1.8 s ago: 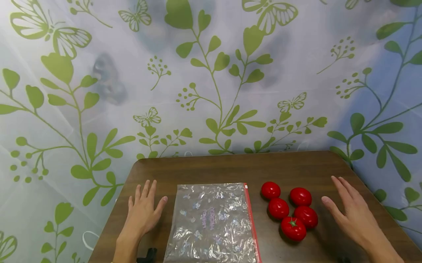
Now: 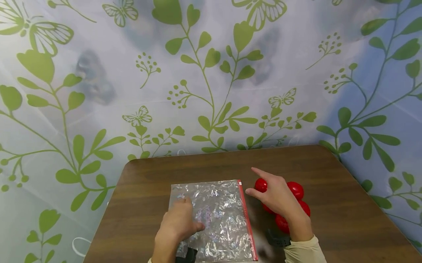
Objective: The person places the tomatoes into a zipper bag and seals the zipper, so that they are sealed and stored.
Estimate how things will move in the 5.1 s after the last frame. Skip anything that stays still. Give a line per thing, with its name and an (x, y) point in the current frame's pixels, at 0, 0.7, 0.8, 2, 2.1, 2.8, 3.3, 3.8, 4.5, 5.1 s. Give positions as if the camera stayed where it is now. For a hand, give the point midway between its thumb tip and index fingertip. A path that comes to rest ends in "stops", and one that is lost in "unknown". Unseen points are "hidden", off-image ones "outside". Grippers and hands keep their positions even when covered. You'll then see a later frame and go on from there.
clear zipper bag with red seal: (210, 221) (209, 221) (207, 220) (200, 208) (200, 208) (199, 207) stops
left hand: (199, 215) (203, 227) (201, 225) (197, 215) (196, 214) (192, 213) stops
right hand: (253, 180) (244, 186) (244, 187) (241, 191) (241, 192) (241, 192) (237, 191) (234, 194) stops

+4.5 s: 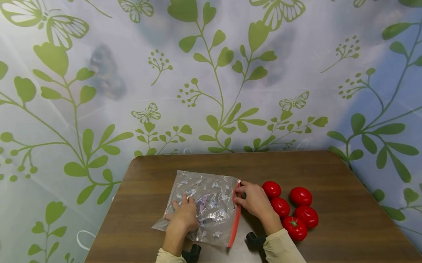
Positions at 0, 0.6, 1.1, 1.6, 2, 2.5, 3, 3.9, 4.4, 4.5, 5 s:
left hand: (197, 212) (199, 211) (216, 211) (240, 221) (248, 224) (244, 220) (234, 226) (232, 218) (229, 205) stops

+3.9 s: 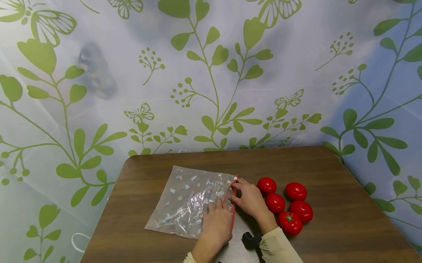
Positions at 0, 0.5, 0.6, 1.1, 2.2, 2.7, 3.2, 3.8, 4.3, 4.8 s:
left hand: (228, 218) (225, 205) (224, 202) (226, 204) (225, 205) (224, 204) (225, 206) stops
right hand: (233, 191) (233, 191) (233, 190) (232, 191) (246, 189) (274, 192) (304, 201) (323, 210) (322, 213) (315, 211)

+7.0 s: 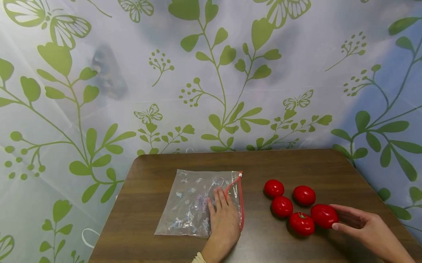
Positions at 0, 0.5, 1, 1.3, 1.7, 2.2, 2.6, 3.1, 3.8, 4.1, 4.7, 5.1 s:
red tomato: (324, 216) (325, 215) (320, 211) (313, 207) (298, 201) (284, 199) (270, 198) (254, 198) (243, 201) (241, 202) (236, 204) (236, 205)
right hand: (336, 215) (336, 214) (332, 211) (323, 207) (310, 201) (294, 198) (280, 198) (263, 199) (249, 201) (246, 202) (239, 205) (241, 205)

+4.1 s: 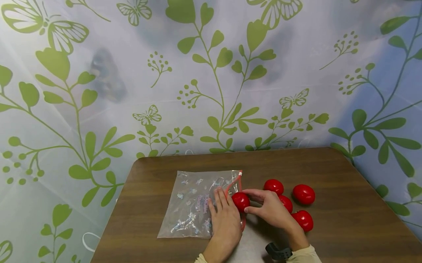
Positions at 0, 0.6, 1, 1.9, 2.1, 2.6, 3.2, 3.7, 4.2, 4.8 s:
red tomato: (240, 202) (236, 204) (235, 204) hidden hidden hidden (220, 201) stops
left hand: (237, 210) (238, 208) (239, 207) (237, 208) (237, 207) (236, 205) (235, 202) (238, 205) stops
right hand: (246, 201) (239, 205) (241, 205) (237, 204) (237, 203) (236, 202) (233, 202) (249, 201) (281, 201) (312, 205)

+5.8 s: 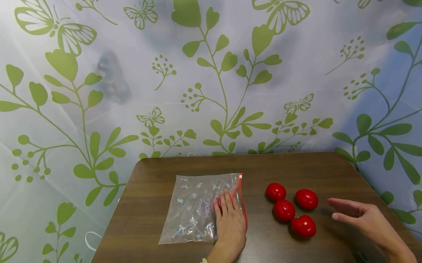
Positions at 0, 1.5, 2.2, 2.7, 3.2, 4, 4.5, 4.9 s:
red tomato: (306, 199) (306, 199) (311, 199) (314, 201) (313, 203) (303, 200) (289, 200) (276, 199)
right hand: (335, 207) (316, 199) (321, 199) (325, 201) (323, 203) (313, 201) (298, 200) (286, 199)

